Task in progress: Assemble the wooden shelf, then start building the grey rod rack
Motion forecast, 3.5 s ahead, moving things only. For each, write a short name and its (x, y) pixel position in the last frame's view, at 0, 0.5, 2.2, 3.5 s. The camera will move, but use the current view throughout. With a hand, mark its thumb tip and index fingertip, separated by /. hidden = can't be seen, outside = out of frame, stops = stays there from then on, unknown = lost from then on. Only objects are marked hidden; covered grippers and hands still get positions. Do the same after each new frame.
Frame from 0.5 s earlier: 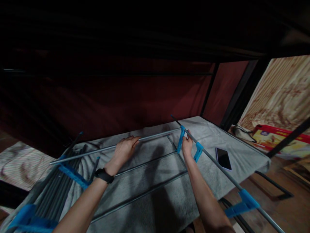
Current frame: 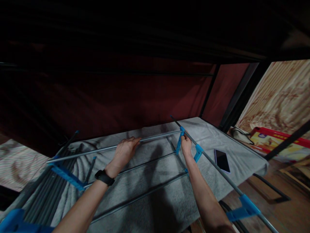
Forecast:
grey metal rod: (130, 143) (129, 143) (129, 144) (121, 149)
grey rod rack with blue connectors: (143, 179) hidden hidden (137, 193)
left hand: (137, 143)/(141, 140) (137, 144)/(141, 140) (138, 145)/(140, 145) (59, 155)/(68, 159)

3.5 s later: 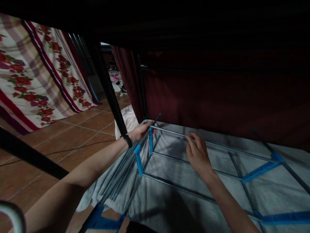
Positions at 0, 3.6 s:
right hand: (189, 146)/(185, 137) (158, 136)/(159, 136)

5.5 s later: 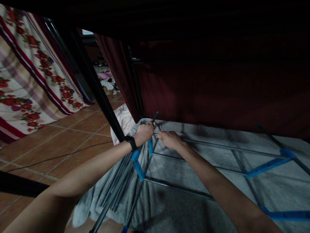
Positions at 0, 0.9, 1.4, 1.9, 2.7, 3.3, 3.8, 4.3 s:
grey metal rod: (206, 143) (205, 141) (203, 141) (209, 141) (200, 139) (196, 139) (199, 138) (196, 139)
right hand: (157, 137)/(159, 137) (178, 140)/(179, 139) (176, 138)/(178, 138) (219, 155)/(214, 149) (272, 154)/(276, 145) (270, 154)/(272, 145) (267, 159)/(272, 150) (269, 158)/(268, 156)

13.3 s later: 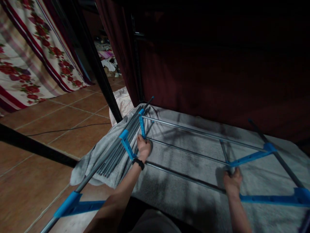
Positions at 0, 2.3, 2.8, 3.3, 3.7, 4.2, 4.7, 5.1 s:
grey metal rod: hidden hidden (127, 100) (181, 89) (211, 144) (192, 178) (184, 183) (188, 181)
right hand: (223, 171)/(232, 168) (197, 188)/(194, 179) (198, 188)/(194, 178) (200, 189)/(196, 176) (202, 188)/(196, 176) (204, 190)/(201, 178) (212, 198)/(213, 188) (224, 198)/(223, 193)

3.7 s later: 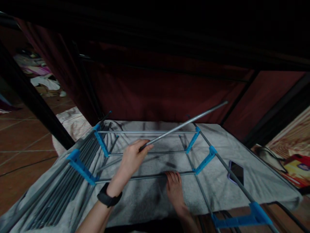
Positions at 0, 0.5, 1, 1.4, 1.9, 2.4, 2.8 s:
grey metal rod: (157, 138) (156, 174) (153, 184) (157, 180) (151, 172) (149, 167) (144, 164)
left hand: (152, 145)/(151, 144) (151, 178)/(152, 176) (149, 189)/(149, 188) (146, 184)/(149, 185) (132, 175)/(136, 175) (129, 170)/(133, 169) (122, 168)/(126, 166)
right hand: (170, 181)/(164, 173) (172, 181)/(168, 173) (177, 184)/(177, 176) (184, 180)/(184, 176) (178, 172)/(178, 171) (178, 164)/(180, 162) (178, 159)/(181, 160)

